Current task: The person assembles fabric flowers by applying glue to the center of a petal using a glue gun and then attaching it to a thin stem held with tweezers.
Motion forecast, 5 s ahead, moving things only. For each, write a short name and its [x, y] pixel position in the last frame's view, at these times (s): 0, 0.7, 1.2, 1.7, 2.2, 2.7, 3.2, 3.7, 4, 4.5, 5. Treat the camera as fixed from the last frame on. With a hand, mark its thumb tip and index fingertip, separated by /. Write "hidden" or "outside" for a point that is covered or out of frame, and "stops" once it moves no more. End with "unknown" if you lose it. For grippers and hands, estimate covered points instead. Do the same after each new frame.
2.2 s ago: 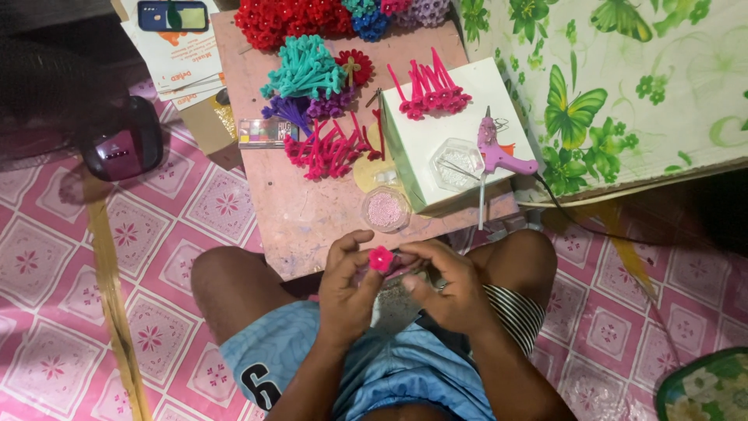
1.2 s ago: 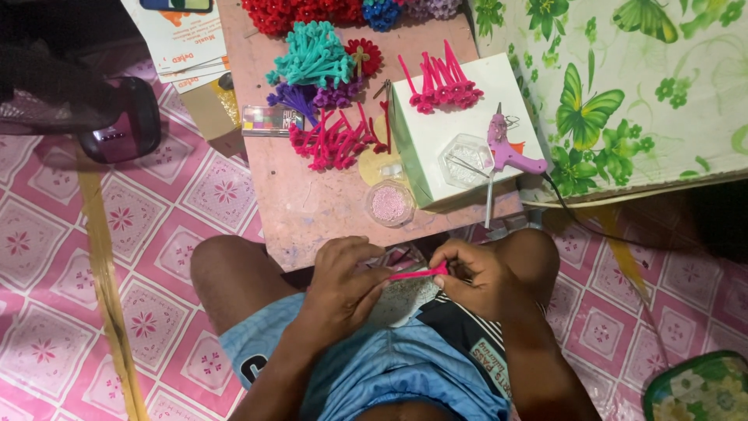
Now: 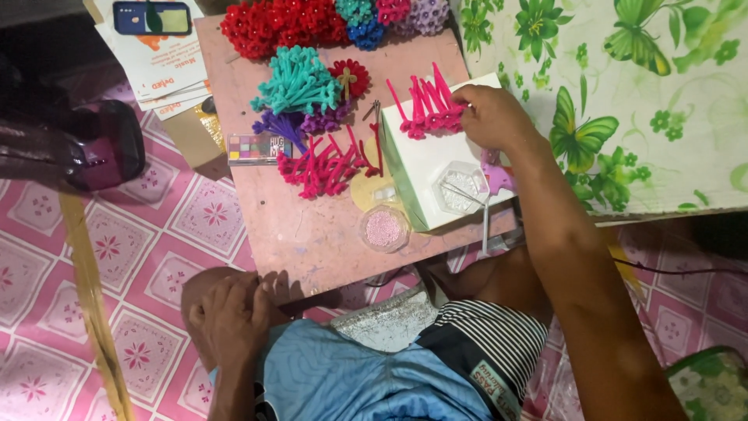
pink fabric flower with stem: hidden hidden hidden [354, 232] [403, 267] [375, 271] [369, 272] [365, 282] [357, 275] [365, 270] [384, 286]
left hand: [264, 289]/[255, 278] [277, 267]/[273, 256] [337, 178]/[332, 172] [332, 224]/[331, 226] [379, 273]/[369, 254] [383, 279]/[385, 280] [373, 277]/[373, 277] [369, 287]/[371, 289] [358, 278]/[362, 283] [366, 278]/[368, 282] [390, 291]/[389, 293]
right hand: [465, 114]/[453, 99] [496, 169]/[488, 159] [474, 294]/[465, 282] [388, 279]/[400, 238] [401, 287]/[405, 253] [400, 294]/[393, 278] [399, 293]/[389, 291] [391, 291]/[387, 296] [394, 301]/[389, 304] [399, 296]/[401, 276] [395, 295]/[391, 281]

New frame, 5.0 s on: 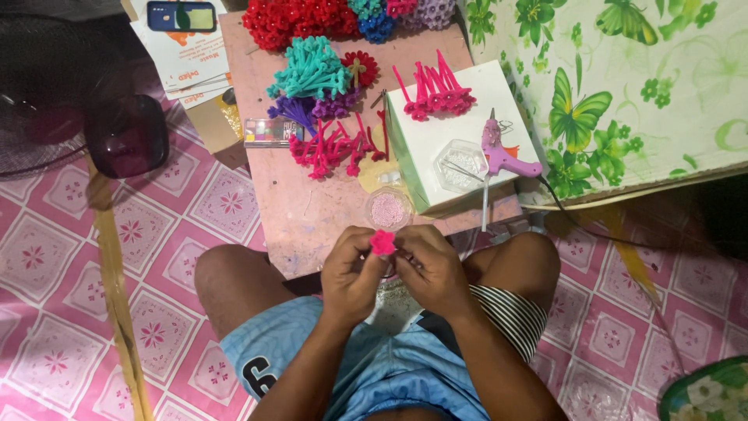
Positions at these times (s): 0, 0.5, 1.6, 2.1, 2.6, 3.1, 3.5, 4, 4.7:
pink fabric flower with stem: [382, 243] [393, 253] [386, 261] [393, 259] [397, 257] stops
pink hot glue gun: [499, 156] [499, 156] [534, 233] [470, 302] stops
left hand: [386, 247]/[385, 249] [390, 256]/[388, 252] [377, 262]/[380, 256] [384, 259]/[387, 252] [387, 258]/[391, 254] stops
right hand: [392, 254]/[389, 241] [401, 250]/[397, 241] [526, 240]/[525, 246] [462, 318]/[464, 299] stops

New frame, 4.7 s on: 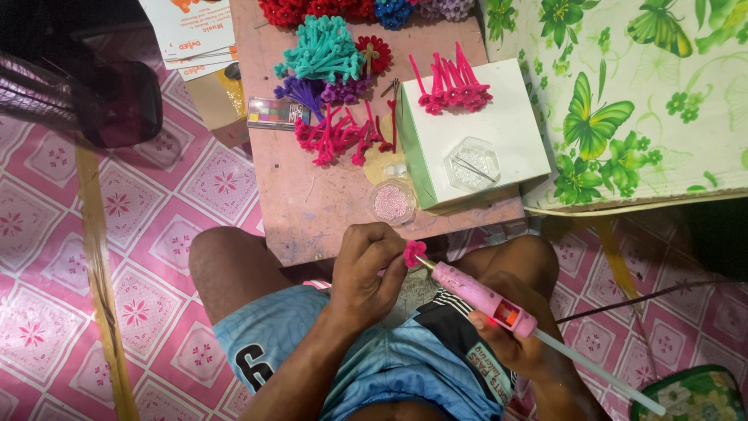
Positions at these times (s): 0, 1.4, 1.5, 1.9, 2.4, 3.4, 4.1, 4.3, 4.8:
pink fabric flower with stem: [414, 253] [413, 253] [414, 252] [413, 251] [374, 259] [364, 271] stops
pink hot glue gun: [482, 298] [479, 297] [478, 296] [480, 295] [555, 168] [535, 132] stops
left hand: [405, 252]/[410, 248] [405, 252]/[408, 250] [406, 252]/[407, 250] [404, 252]/[408, 246] [367, 260]/[367, 256] [361, 272]/[361, 269] stops
right hand: [473, 316]/[476, 301] [473, 316]/[475, 297] [474, 316]/[474, 297] [474, 313]/[476, 297] [528, 195]/[535, 171] [478, 168]/[485, 169] [480, 161]/[476, 158] stops

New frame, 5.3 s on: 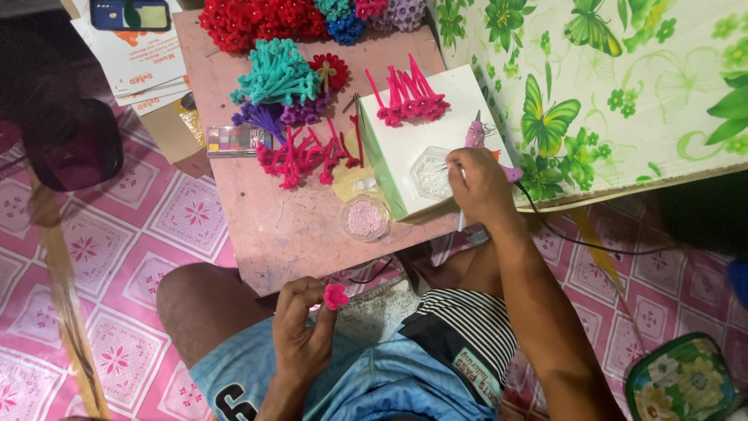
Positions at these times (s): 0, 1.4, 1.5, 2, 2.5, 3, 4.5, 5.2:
pink fabric flower with stem: [335, 296] [334, 295] [334, 294] [334, 294] [369, 285] [373, 288] stops
metal tweezers: [444, 167] [443, 167] [443, 166] [453, 167] [411, 279] [407, 282] [404, 286] [404, 287]
left hand: [332, 299]/[331, 295] [329, 298]/[330, 293] [328, 298]/[330, 293] [329, 297]/[332, 290] [362, 288]/[363, 278] [368, 288]/[367, 281] stops
right hand: [452, 166]/[449, 161] [452, 165]/[453, 167] [452, 164]/[452, 166] [466, 166]/[458, 162] [440, 268]/[431, 264] [427, 274]/[418, 271] [425, 275]/[415, 274] [425, 280]/[415, 277]

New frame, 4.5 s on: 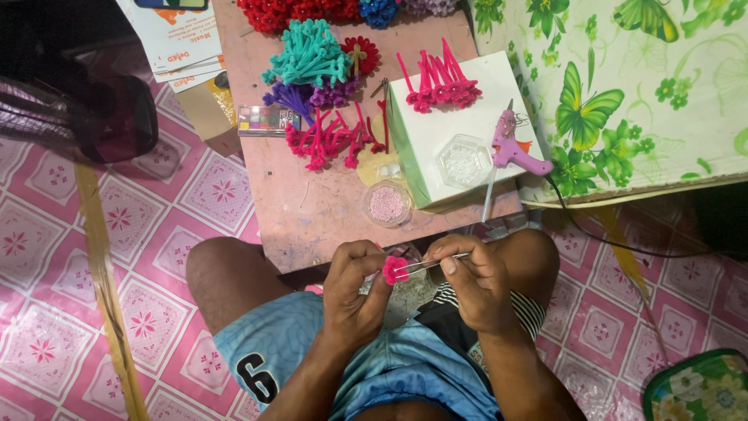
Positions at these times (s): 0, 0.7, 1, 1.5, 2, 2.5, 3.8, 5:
pink fabric flower with stem: [395, 270] [395, 270] [394, 271] [394, 271] [394, 274] [392, 267] [386, 253] [387, 248]
metal tweezers: [429, 263] [430, 265] [430, 266] [430, 268] [433, 273] [428, 269] [427, 264] [470, 165]
left hand: [389, 270]/[389, 262] [388, 270]/[390, 264] [387, 270]/[391, 267] [388, 271]/[391, 266] [389, 274]/[391, 267] [387, 272]/[393, 263] [381, 264]/[388, 255] [381, 270]/[384, 241]
right hand: [447, 259]/[437, 257] [447, 264]/[437, 261] [448, 265]/[438, 262] [447, 267]/[436, 264] [449, 274]/[438, 269] [445, 267]/[435, 265] [446, 264]/[436, 257] [403, 258]/[401, 239]

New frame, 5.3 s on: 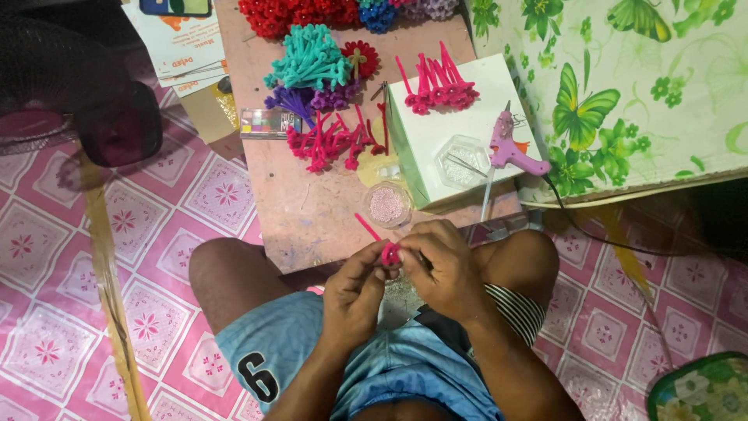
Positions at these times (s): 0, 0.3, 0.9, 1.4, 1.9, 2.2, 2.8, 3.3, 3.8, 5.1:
pink fabric flower with stem: [387, 250] [386, 249] [350, 232] [362, 237] [376, 250] [382, 265] [359, 256] [352, 249] [346, 246] hidden
left hand: [381, 271]/[386, 243] [379, 270]/[383, 241] [349, 249]/[349, 226] [359, 255]/[358, 232] [376, 272]/[376, 246] [385, 269]/[388, 259] [365, 259]/[369, 263] [357, 250]/[362, 253] [348, 246]/[354, 235] [444, 84]/[451, 85]
right hand: [403, 253]/[401, 243] [409, 263]/[408, 265] [660, 323]/[634, 308] [414, 343]/[402, 331] [390, 261]/[382, 261] [389, 271]/[384, 274] [384, 275]/[384, 280] [391, 275]/[388, 278] [382, 283]/[385, 268] [418, 283]/[420, 274]

